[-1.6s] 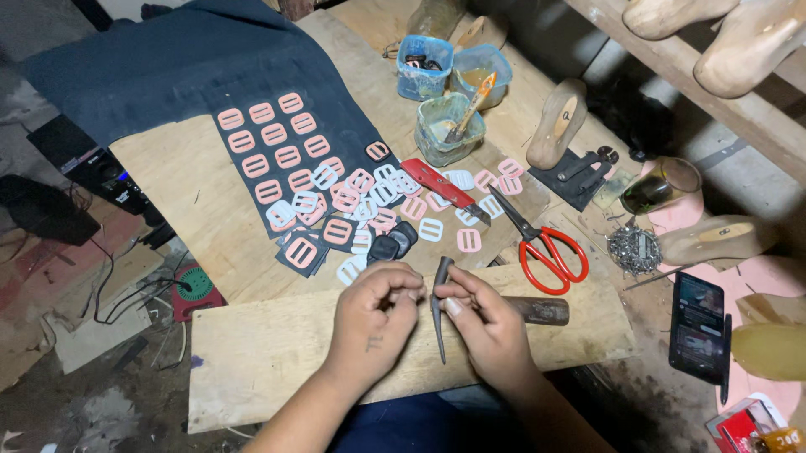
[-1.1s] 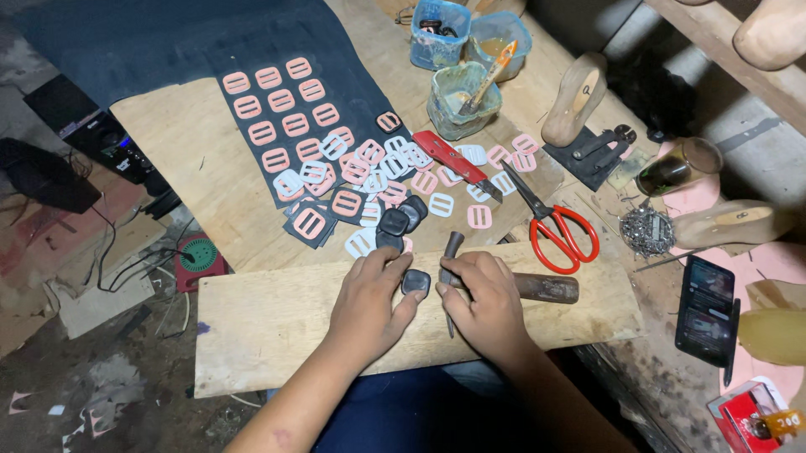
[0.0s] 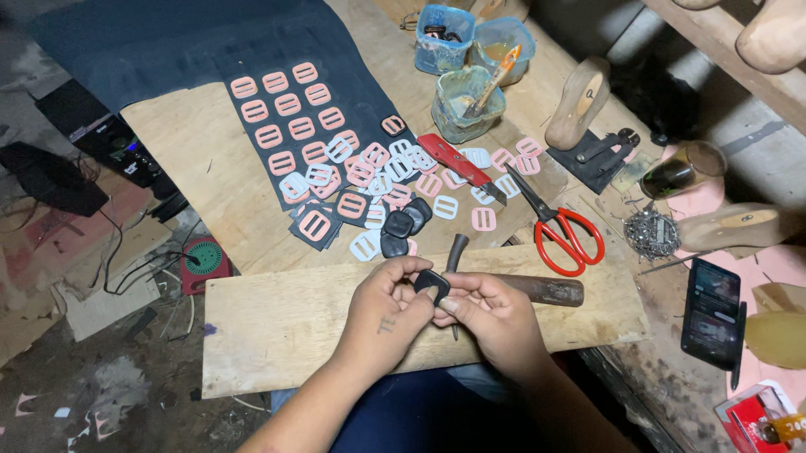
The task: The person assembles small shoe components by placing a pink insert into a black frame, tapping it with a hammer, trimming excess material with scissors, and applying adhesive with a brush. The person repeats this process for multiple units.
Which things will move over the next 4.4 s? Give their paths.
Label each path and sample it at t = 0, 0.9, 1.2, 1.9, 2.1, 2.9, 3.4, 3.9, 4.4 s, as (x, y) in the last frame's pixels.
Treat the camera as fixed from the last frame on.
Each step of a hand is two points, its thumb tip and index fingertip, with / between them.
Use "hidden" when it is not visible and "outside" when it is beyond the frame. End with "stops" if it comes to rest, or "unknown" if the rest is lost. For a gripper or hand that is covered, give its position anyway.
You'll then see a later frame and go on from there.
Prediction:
cobbler's hammer with wooden handle: (501, 286) (501, 286) (501, 286) (501, 286) (501, 286) (494, 284) (471, 292) (468, 290) (464, 292)
black-covered buckle with pink insert: (432, 284) (447, 278) (442, 281) (436, 290) (436, 294) (418, 294) (420, 279) stops
left hand: (433, 294)/(431, 270) (436, 291)/(444, 278) (436, 291)/(440, 285) (434, 296)/(439, 268) (438, 299)/(444, 277) (420, 316)/(423, 287) (425, 296)/(418, 272) (423, 293)/(409, 264) (417, 293)/(406, 258)
right hand: (450, 303)/(441, 279) (453, 293)/(437, 296) (461, 289)/(456, 276) (456, 302)/(449, 295) (456, 306)/(443, 291) (491, 298)/(497, 274) (476, 309)/(469, 286) (469, 308)/(463, 286) (465, 310)/(473, 312)

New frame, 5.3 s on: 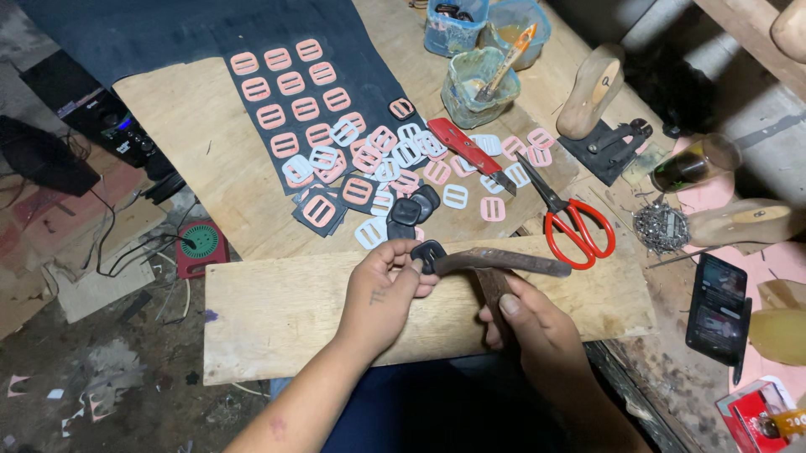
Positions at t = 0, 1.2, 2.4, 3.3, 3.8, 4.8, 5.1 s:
cobbler's hammer with wooden handle: (496, 284) (496, 338) (478, 278) (481, 283) (526, 297) (502, 343) (493, 340)
black-covered buckle with pink insert: (428, 257) (452, 292) (432, 282) (433, 282) (440, 272) (453, 290) (440, 280)
left hand: (418, 262)/(424, 245) (433, 293)/(443, 282) (425, 294)/(436, 265) (408, 304)/(433, 271) (442, 289)/(435, 270) (439, 292)/(450, 278) (426, 280)/(437, 262)
right hand: (507, 301)/(486, 293) (476, 341)/(467, 316) (469, 293)/(476, 264) (468, 306)/(468, 282) (525, 304)/(525, 272) (484, 353)/(476, 329) (481, 348)/(482, 333)

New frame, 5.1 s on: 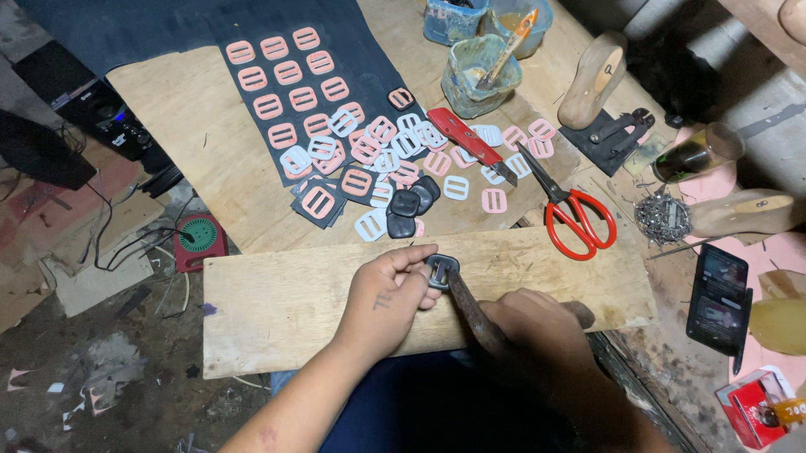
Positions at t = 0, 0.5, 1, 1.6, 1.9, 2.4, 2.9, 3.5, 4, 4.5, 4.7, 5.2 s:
cobbler's hammer with wooden handle: (494, 330) (489, 338) (498, 325) (484, 340) (493, 331) (487, 330) (508, 278) (512, 296) (506, 298) (514, 301) (499, 304) (494, 296)
black-covered buckle with pink insert: (441, 271) (454, 282) (432, 279) (437, 289) (443, 284) (446, 284) (440, 288) (439, 286) (438, 286) (451, 283) (447, 281) (444, 281)
left hand: (427, 270)/(437, 253) (432, 286)/(449, 270) (432, 281)/(438, 267) (436, 294)/(442, 281) (425, 286)/(444, 272) (426, 285)/(445, 267) (431, 307)/(438, 295) (431, 309)/(433, 297) (431, 309)/(433, 297) (450, 304)/(451, 283) (446, 303)/(447, 292) (441, 309)/(446, 295)
right hand: (482, 338)/(483, 324) (475, 344)/(475, 334) (471, 336)/(469, 317) (459, 335)/(463, 327) (473, 342)/(468, 328) (465, 335)/(472, 325) (490, 293)/(496, 271) (483, 303)/(468, 278) (480, 305)/(469, 281) (495, 308)/(491, 278) (479, 312)/(477, 279) (472, 302)/(464, 276)

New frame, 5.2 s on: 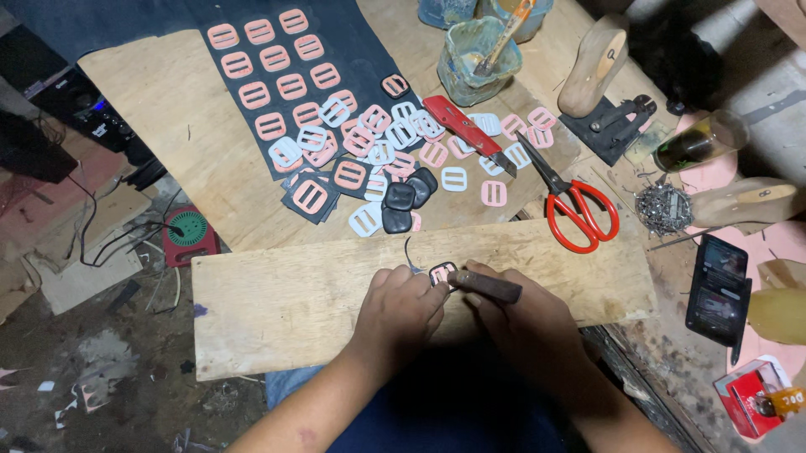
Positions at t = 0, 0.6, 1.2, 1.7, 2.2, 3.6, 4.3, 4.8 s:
cobbler's hammer with wooden handle: (494, 292) (476, 298) (488, 275) (521, 261) (521, 256) (465, 257) (501, 259) (519, 254)
black-covered buckle with pink insert: (442, 277) (441, 275) (443, 279) (431, 245) (436, 214) hidden hidden hidden
black-covered buckle with pink insert: (394, 86) (394, 86) (394, 86) (394, 86) (394, 86) (394, 86) (406, 81) (428, 168)
left hand: (439, 306)/(444, 291) (440, 306)/(441, 302) (443, 310)/(446, 293) (421, 254)/(424, 238) (427, 220)/(428, 207) outside (407, 83)/(406, 79) (420, 181)/(413, 156)
right hand: (471, 298)/(463, 272) (462, 301)/(450, 268) (472, 285)/(453, 254) (485, 267)/(480, 239) (484, 266)/(488, 231) (472, 265)/(473, 246) (481, 258)/(482, 240) (481, 264)/(486, 234)

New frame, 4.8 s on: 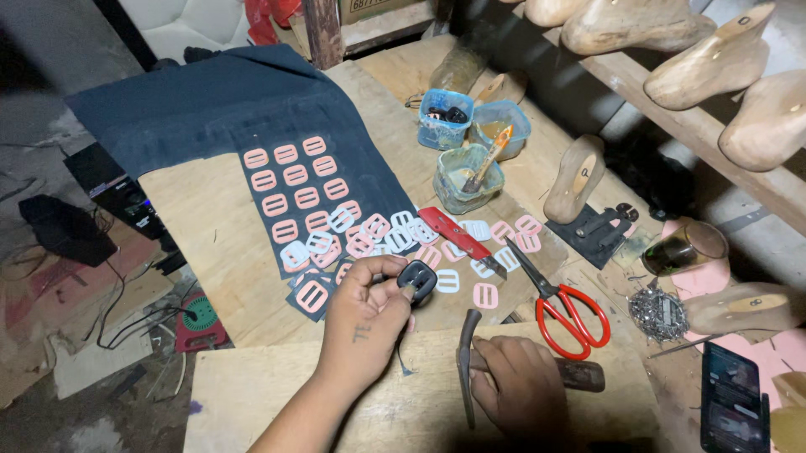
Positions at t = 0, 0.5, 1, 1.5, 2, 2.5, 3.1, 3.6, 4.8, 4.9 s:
cobbler's hammer with wooden handle: (510, 365) (511, 371) (516, 371) (516, 371) (516, 371) (516, 371) (516, 371) (508, 371) (507, 400) (539, 428)
black-covered buckle with pink insert: (417, 281) (430, 338) (445, 393) (449, 393) (444, 407) (448, 394) (445, 390) (421, 386) (418, 367) (421, 368)
left hand: (408, 293)/(403, 270) (417, 347)/(414, 324) (429, 401)/(436, 371) (430, 402)/(435, 363) (429, 406)/(434, 388) (431, 401)/(430, 386) (422, 397)/(429, 380) (404, 384)/(412, 367) (409, 374)/(414, 357) (406, 368)/(418, 352)
right hand: (474, 374)/(477, 342) (477, 382)/(483, 347) (461, 400)/(463, 385) (469, 416)/(472, 398) (465, 424)/(457, 405) (448, 425)/(441, 400) (458, 410)/(469, 367) (486, 380)/(493, 346) (507, 416)/(508, 385) (502, 426)/(507, 399)

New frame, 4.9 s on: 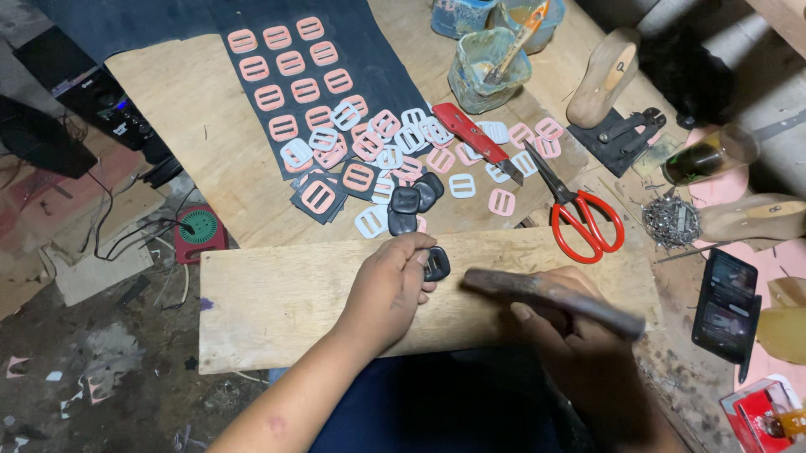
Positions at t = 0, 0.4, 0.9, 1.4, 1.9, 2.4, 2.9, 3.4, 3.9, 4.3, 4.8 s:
cobbler's hammer with wooden handle: (557, 310) (504, 325) (507, 328) (487, 340) (502, 326) (497, 331) (492, 334) (490, 334) (508, 276) (494, 276) (493, 267)
black-covered buckle with pink insert: (435, 263) (440, 269) (445, 271) (454, 280) (440, 279) (443, 287) (447, 279) (448, 286) (439, 271) stops
left hand: (420, 262)/(431, 247) (440, 272)/(443, 253) (430, 269)/(446, 251) (439, 278)/(447, 267) (434, 282)/(445, 264) (435, 291)/(447, 278) (431, 280)/(443, 267) (429, 285)/(439, 273) (425, 301)/(433, 285) (432, 296)/(433, 287) (430, 296)/(431, 287)
right hand: (517, 310)/(523, 287) (486, 339)/(475, 306) (491, 336)/(482, 302) (475, 344)/(471, 325) (476, 334)/(471, 306) (474, 333)/(467, 308) (471, 341)/(465, 318) (467, 341)/(464, 318) (494, 294)/(499, 266) (465, 286)/(458, 263) (465, 278)/(463, 256)

